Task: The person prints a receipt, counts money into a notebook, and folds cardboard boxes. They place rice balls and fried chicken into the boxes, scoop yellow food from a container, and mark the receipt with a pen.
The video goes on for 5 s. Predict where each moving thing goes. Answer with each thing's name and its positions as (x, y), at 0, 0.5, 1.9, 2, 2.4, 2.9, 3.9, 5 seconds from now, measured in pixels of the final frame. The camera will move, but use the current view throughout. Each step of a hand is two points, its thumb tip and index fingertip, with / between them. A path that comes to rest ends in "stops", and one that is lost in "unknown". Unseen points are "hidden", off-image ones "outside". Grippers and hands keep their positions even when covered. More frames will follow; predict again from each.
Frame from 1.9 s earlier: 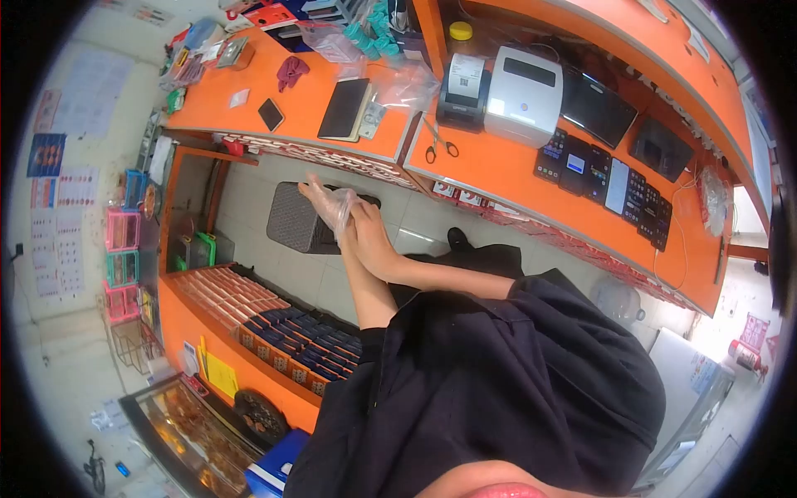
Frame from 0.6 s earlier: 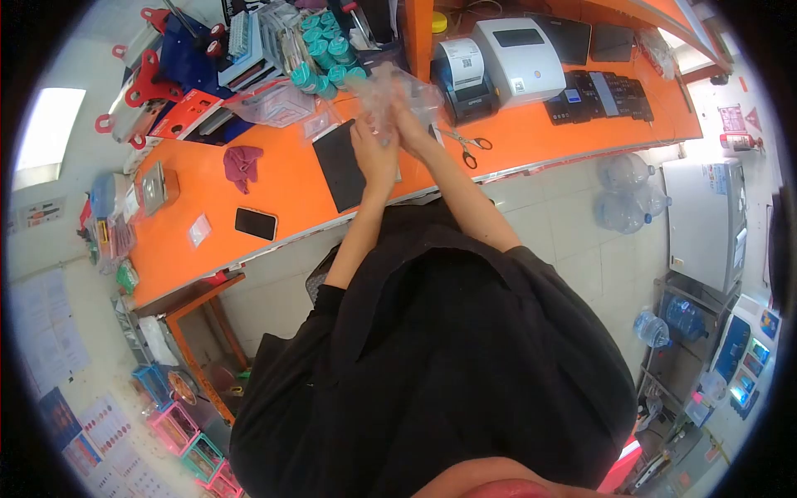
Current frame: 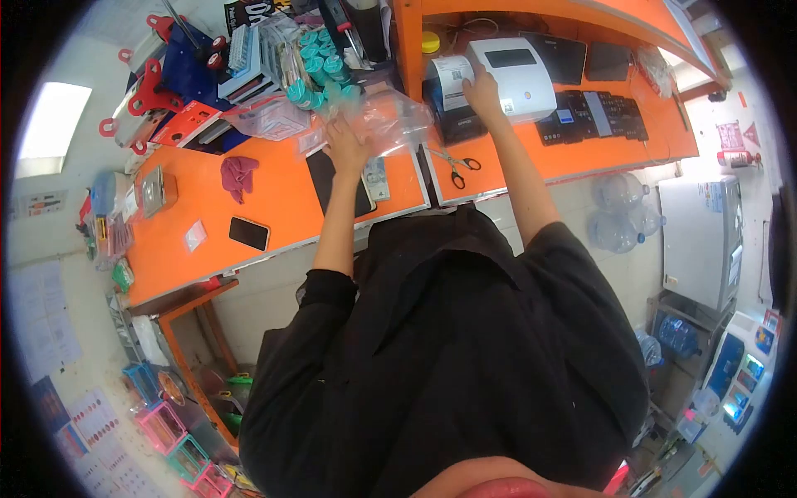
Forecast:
long printed receipt: (455, 80) (466, 76) (500, 91) (509, 98) (510, 147) (512, 144) (550, 161) outside
left hand: (359, 130)/(344, 116) (463, 115)/(442, 94) (466, 127)/(462, 125) (471, 125)/(467, 122) (482, 122)/(480, 119) (482, 116)/(479, 116) (533, 175)/(524, 158) outside
right hand: (462, 74)/(475, 62) (480, 75)/(479, 49) (546, 76)/(547, 57) (550, 82)/(551, 62) (485, 129)/(488, 124) (519, 120)/(517, 122) (560, 155)/(546, 134) outside

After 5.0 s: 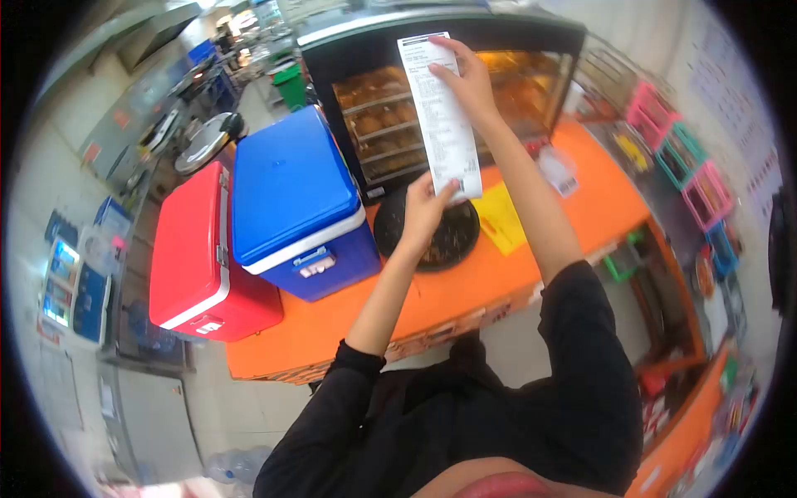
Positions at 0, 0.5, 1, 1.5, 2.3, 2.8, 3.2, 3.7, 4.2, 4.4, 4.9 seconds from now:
long printed receipt: (442, 117) (439, 61) (436, 61) (404, 61) hidden hidden hidden hidden hidden hidden hidden
left hand: (458, 182)/(457, 172) (453, 93)/(447, 88) (444, 95)/(440, 93) (412, 117)/(428, 112) (657, 298)/(656, 299) (694, 344)/(692, 344) (678, 440)/(678, 439) (625, 493)/(623, 492) outside outside outside
right hand: (434, 66)/(435, 42) (421, 16)/(425, 12) (427, 19)/(430, 14) (553, 329)/(551, 326) (572, 487)/(568, 488) outside/(574, 496) outside outside outside outside outside

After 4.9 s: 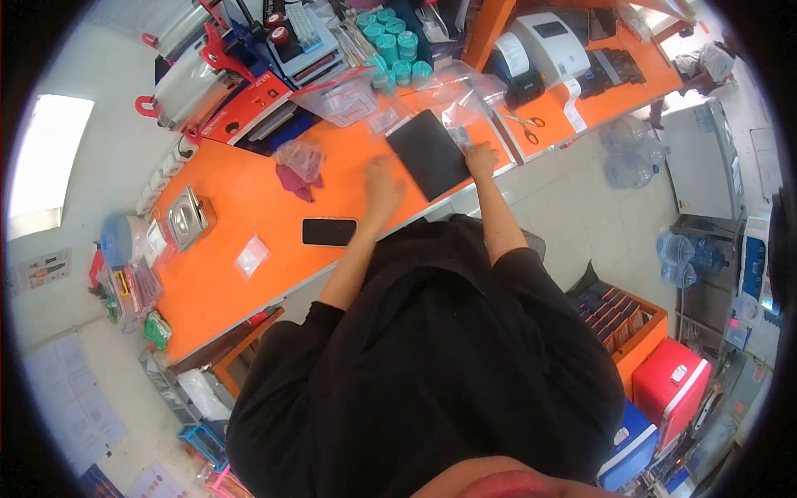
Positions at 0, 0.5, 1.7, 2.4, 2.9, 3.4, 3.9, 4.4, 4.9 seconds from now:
black notebook: (428, 154) (429, 155) (431, 157) (422, 154) (427, 152) (415, 161) stops
bunch of blue and grey banknotes: (461, 139) (478, 148) (461, 138) (437, 143) (439, 145) (430, 153) hidden hidden hidden
left hand: (400, 179)/(393, 151) (437, 154)/(460, 142) (431, 149)/(443, 148) (408, 158)/(422, 157) (412, 157)/(424, 156) (401, 170)/(413, 167) (390, 182)/(401, 156) (390, 184)/(395, 164) (395, 182)/(403, 158)
right hand: (460, 142)/(481, 142) (479, 157)/(483, 157) (518, 155)/(517, 149) (440, 155)/(456, 137) (443, 155)/(458, 145) (445, 152)/(455, 144) (406, 184)/(411, 170) (411, 184)/(414, 166) (428, 164)/(425, 160)

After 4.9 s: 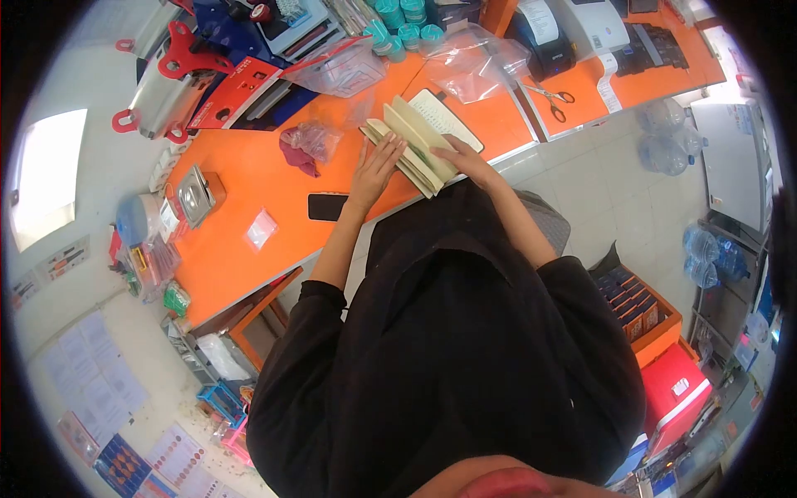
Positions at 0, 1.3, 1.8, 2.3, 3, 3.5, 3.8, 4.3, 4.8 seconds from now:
black notebook: (421, 142) (419, 145) (416, 142) (423, 141) (406, 152) stops
left hand: (397, 164)/(405, 139) (388, 166)/(392, 160) (395, 162)/(397, 153) (399, 151)/(393, 136) (374, 170)/(361, 155) (397, 159)/(380, 153) (398, 164)/(383, 152) (390, 167)/(377, 156) (397, 159)/(371, 153)
right hand: (432, 146)/(433, 138) (418, 169)/(423, 131) (451, 134)/(466, 116) (439, 149)/(439, 137) (418, 148)/(428, 131) (407, 173)/(412, 145) (406, 178)/(416, 138) (437, 132)/(438, 132) (410, 170)/(417, 142)

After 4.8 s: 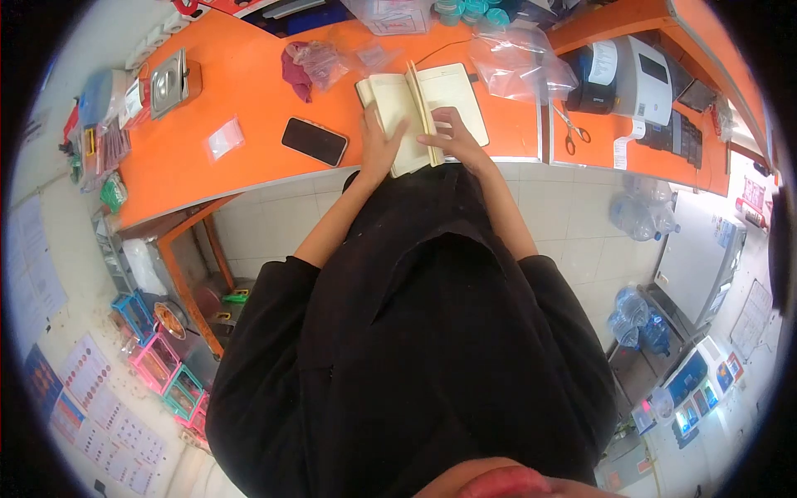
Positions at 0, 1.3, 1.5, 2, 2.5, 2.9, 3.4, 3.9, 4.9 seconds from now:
folded green banknote: hidden (448, 117) (436, 117) (438, 111) (475, 105) (426, 121) hidden hidden hidden
left hand: (409, 119)/(384, 101) (381, 131)/(385, 106) (382, 131)/(385, 105) (387, 122)/(383, 94) (391, 118)/(384, 91) (392, 116)/(384, 92) (394, 129)/(384, 91) (394, 113)/(382, 92) (391, 122)/(390, 99)
right hand: (419, 136)/(435, 111) (448, 114)/(456, 120) (436, 117)/(447, 116) (438, 111)/(446, 115) (486, 102)/(480, 95) (468, 100)/(485, 92) (469, 126)/(485, 117) (414, 146)/(425, 128) (469, 116)/(480, 101)

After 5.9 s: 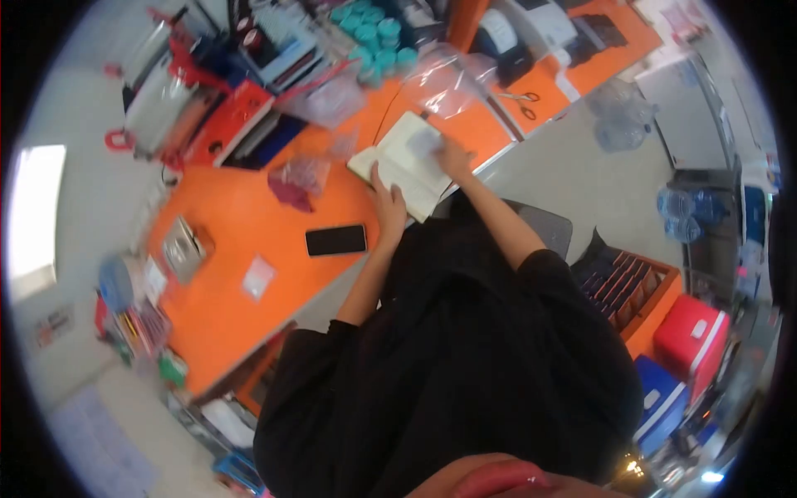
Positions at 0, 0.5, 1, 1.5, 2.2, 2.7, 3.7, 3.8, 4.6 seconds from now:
black notebook: (406, 166) (424, 147) (418, 156) (412, 160) (414, 160) (420, 150) (458, 129) stops
bunch of white paper slips: (425, 143) (458, 104) (512, 83) (416, 162) (419, 157) (468, 124) (543, 86) (548, 81) (573, 75)
left hand: (395, 184)/(375, 160) (429, 142)/(404, 122) (416, 157)/(399, 136) (400, 171)/(382, 153) (400, 171)/(379, 155) (428, 152)/(404, 133) (534, 85)/(529, 77) (537, 87)/(526, 75) (542, 68)/(532, 57)
right hand: (432, 150)/(437, 143) (470, 103)/(468, 96) (505, 84)/(507, 77) (413, 159)/(412, 153) (422, 151)/(426, 142) (471, 122)/(466, 119) (578, 90)/(581, 90) (566, 90)/(568, 83) (585, 88)/(582, 82)

